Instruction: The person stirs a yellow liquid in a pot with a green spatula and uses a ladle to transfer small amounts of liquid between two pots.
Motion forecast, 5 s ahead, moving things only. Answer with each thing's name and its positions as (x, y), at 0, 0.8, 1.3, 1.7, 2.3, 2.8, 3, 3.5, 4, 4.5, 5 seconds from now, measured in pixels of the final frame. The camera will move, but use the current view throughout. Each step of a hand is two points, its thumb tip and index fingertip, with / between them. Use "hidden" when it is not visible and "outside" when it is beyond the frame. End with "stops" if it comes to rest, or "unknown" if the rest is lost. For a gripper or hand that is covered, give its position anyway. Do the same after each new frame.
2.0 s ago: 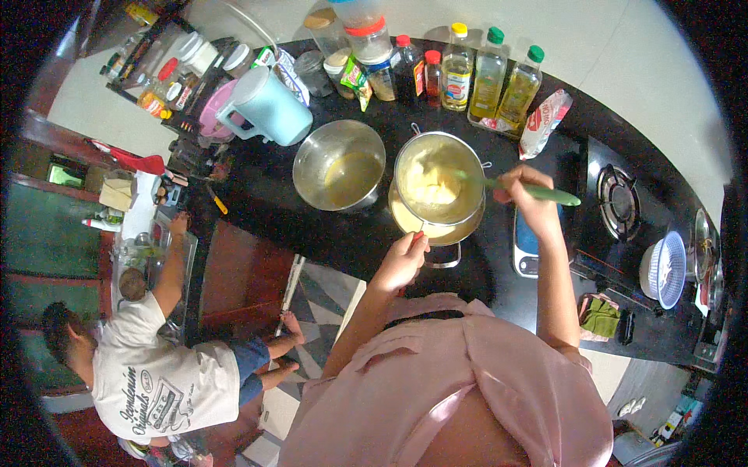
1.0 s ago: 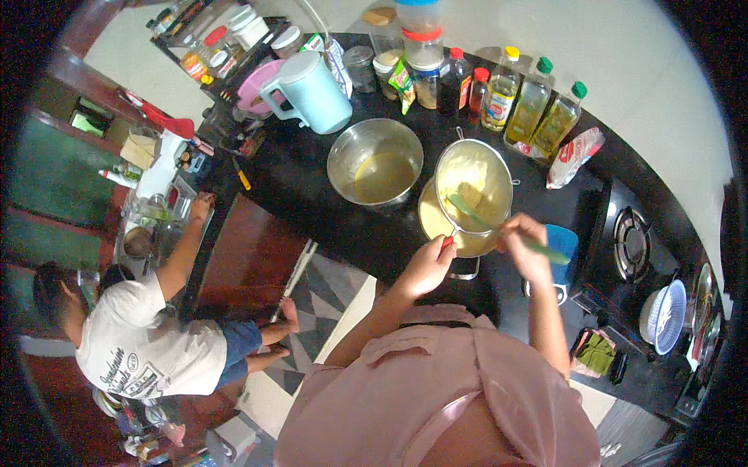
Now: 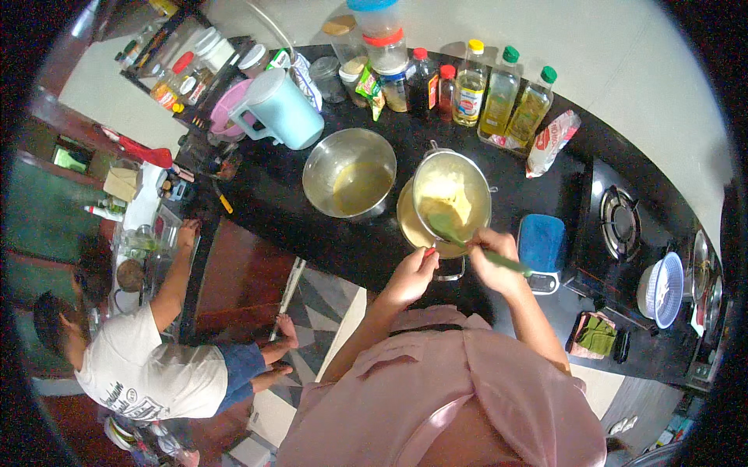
green silicone spatula: (479, 249) (519, 198) (514, 208) (496, 223) (517, 195) (504, 208) (495, 213) (498, 210) (509, 206) (497, 219) (486, 232)
right hand: (473, 249)/(478, 248) (525, 186)/(515, 194) (511, 198)/(504, 200) (501, 213)/(492, 220) (528, 185)/(518, 193) (510, 198)/(500, 204) (495, 208)/(493, 214) (496, 206)/(494, 210) (521, 199)/(512, 209) (509, 210)/(497, 214) (482, 230)/(482, 232)

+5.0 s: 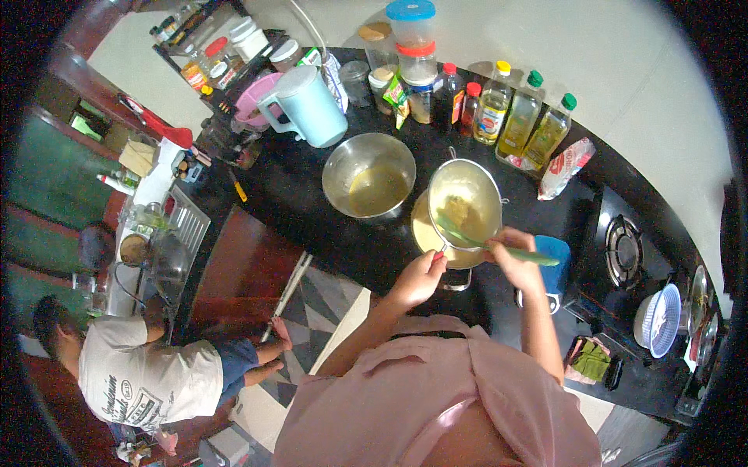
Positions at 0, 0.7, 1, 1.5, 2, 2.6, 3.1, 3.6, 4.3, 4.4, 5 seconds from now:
green silicone spatula: (496, 246) (531, 220) (520, 236) (507, 222) (518, 212) (508, 227) (526, 204) (527, 211) (503, 222) (510, 217) (512, 181)
left hand: (445, 257)/(441, 263) (448, 259)/(445, 268) (445, 261)/(443, 268) (445, 263)/(444, 268) (444, 261)/(441, 265) (452, 257)/(447, 260) (453, 253)/(451, 258) (444, 250)/(444, 258) (436, 259)/(433, 272) stops
right hand: (493, 244)/(492, 246) (536, 208)/(527, 215) (529, 227)/(520, 234) (506, 219)/(503, 223) (525, 207)/(518, 214) (532, 214)/(519, 221) (566, 195)/(543, 197) (562, 196)/(545, 196) (527, 206)/(512, 214) (534, 200)/(520, 208) (533, 166)/(519, 171)

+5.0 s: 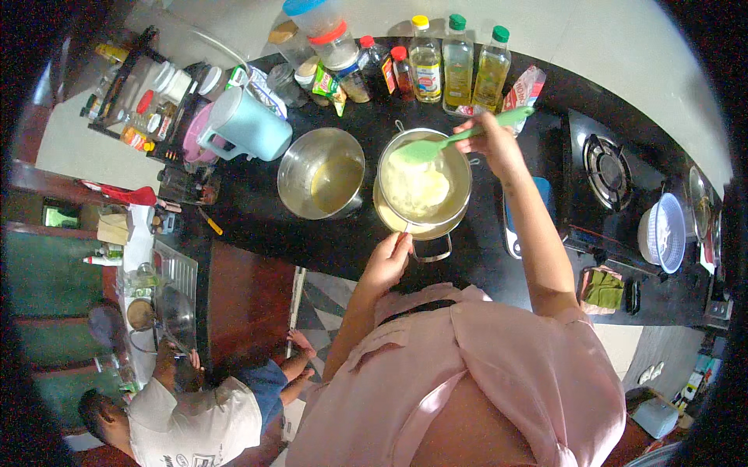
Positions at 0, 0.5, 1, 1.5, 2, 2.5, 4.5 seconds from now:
green silicone spatula: (463, 134) (481, 143) (476, 165) (478, 166) (477, 168) (489, 171) (483, 165)
right hand: (479, 113)/(467, 122) (485, 115)/(479, 129) (486, 155)/(474, 158) (495, 146)/(477, 157) (493, 145)/(478, 163) (519, 144)/(495, 160) (492, 136)/(484, 168)

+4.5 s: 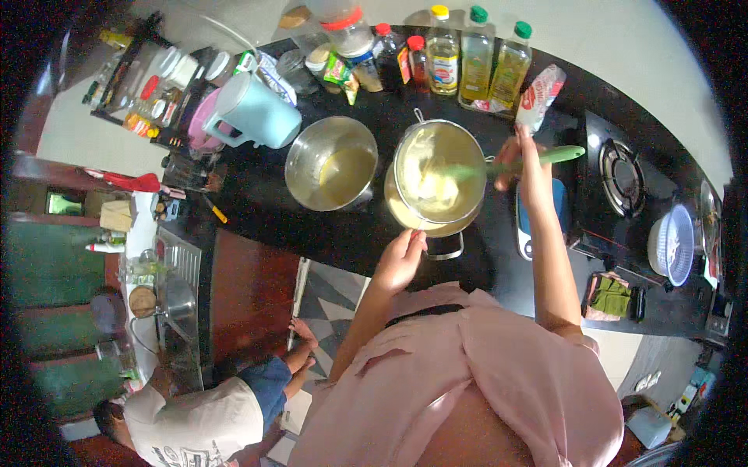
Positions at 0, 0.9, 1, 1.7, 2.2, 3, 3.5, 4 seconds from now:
green silicone spatula: (508, 166) (491, 202) (495, 197) (494, 184) (521, 173) (496, 185) (511, 151) (485, 187)
right hand: (520, 137)/(508, 169) (504, 170)/(487, 197) (511, 164)/(491, 195) (506, 166)/(491, 188) (547, 147)/(522, 166) (529, 156)/(509, 172) (539, 125)/(517, 142) (483, 168)/(481, 186)

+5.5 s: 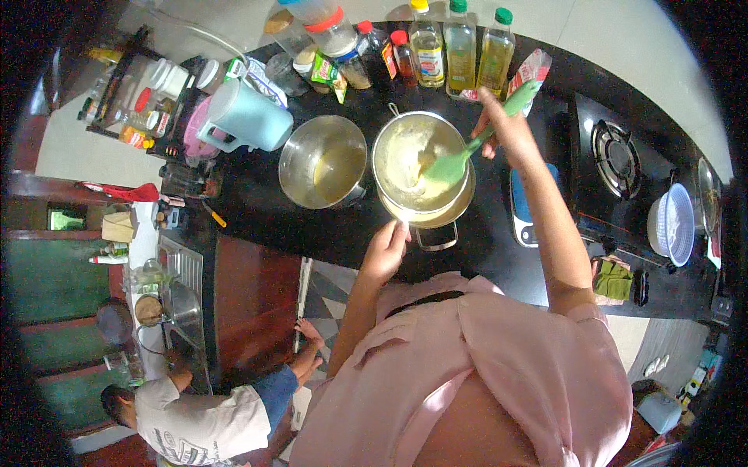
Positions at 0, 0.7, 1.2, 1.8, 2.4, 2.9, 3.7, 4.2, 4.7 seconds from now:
green silicone spatula: (482, 138) (486, 157) (480, 170) (468, 193) (487, 176) (488, 162) (497, 152) stops
right hand: (484, 93)/(482, 125) (494, 133)/(482, 156) (490, 144)/(474, 168) (481, 159)/(470, 196) (497, 140)/(490, 167) (513, 120)/(502, 147) (524, 128)/(500, 145) (515, 120)/(497, 144) (527, 120)/(507, 141)

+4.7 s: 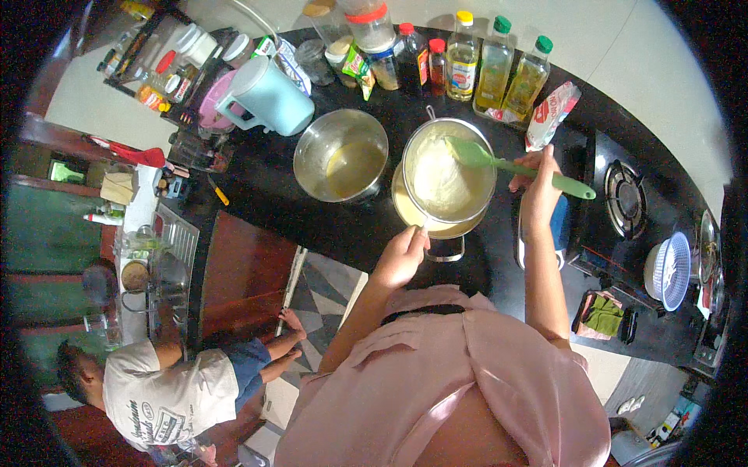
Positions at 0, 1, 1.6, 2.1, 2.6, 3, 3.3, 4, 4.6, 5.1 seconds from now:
green silicone spatula: (520, 170) (490, 178) (509, 163) (518, 180) (515, 171) (502, 198) (502, 174) (519, 143) (522, 144) (521, 180)
right hand: (552, 148)/(529, 165) (513, 145)/(499, 167) (518, 120)/(516, 150) (541, 141)/(522, 175) (526, 143)/(511, 168) (517, 168)/(501, 192) (537, 152)/(509, 167) (541, 114)/(519, 133) (532, 107)/(520, 135) (550, 155)/(528, 174)

